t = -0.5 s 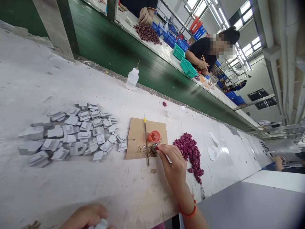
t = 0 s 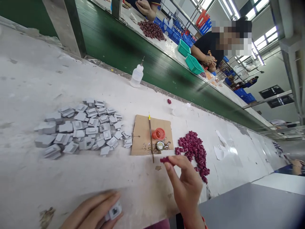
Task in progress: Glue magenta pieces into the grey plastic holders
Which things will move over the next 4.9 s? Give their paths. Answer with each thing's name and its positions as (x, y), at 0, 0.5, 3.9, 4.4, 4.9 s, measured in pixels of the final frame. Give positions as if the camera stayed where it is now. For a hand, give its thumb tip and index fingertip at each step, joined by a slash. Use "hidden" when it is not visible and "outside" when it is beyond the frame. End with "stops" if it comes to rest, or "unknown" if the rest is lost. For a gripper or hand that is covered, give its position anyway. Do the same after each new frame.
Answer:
magenta plastic piece: (165, 160) (123, 209) hidden hidden hidden
magenta plastic piece: hidden hidden (172, 176) (162, 146) (133, 201)
right hand: (167, 165)/(167, 162) (128, 213)/(126, 213) (176, 177)/(176, 167) (165, 147)/(161, 146) (143, 205)/(142, 201)

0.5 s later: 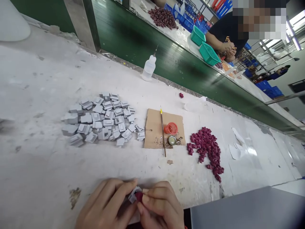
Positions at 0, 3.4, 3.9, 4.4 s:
magenta plastic piece: hidden (186, 171) (175, 141) (149, 191)
right hand: (144, 201)/(142, 201) (191, 173)/(191, 163) (178, 142)/(174, 140) (158, 196)/(158, 192)

